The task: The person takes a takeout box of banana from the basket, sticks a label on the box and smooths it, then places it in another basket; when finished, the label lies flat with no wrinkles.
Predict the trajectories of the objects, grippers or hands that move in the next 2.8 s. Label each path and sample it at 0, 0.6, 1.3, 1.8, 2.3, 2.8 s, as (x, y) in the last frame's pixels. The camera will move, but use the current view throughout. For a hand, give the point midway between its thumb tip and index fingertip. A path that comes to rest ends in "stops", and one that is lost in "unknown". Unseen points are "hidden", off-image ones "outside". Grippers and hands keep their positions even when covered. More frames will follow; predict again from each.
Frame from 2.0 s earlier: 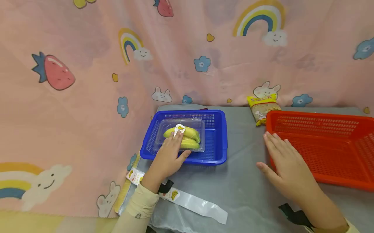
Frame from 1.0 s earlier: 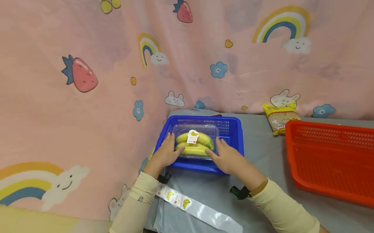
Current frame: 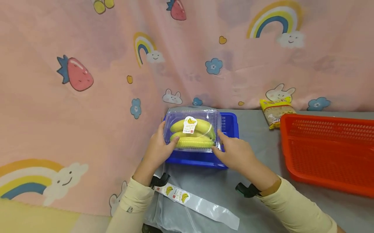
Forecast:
clear plastic box of bananas: (192, 131) (227, 155) (273, 210) (277, 211) (286, 205) (284, 199)
left hand: (177, 129) (208, 150) (254, 210) (259, 214) (262, 209) unknown
right hand: (220, 139) (268, 173) (326, 232) outside unknown

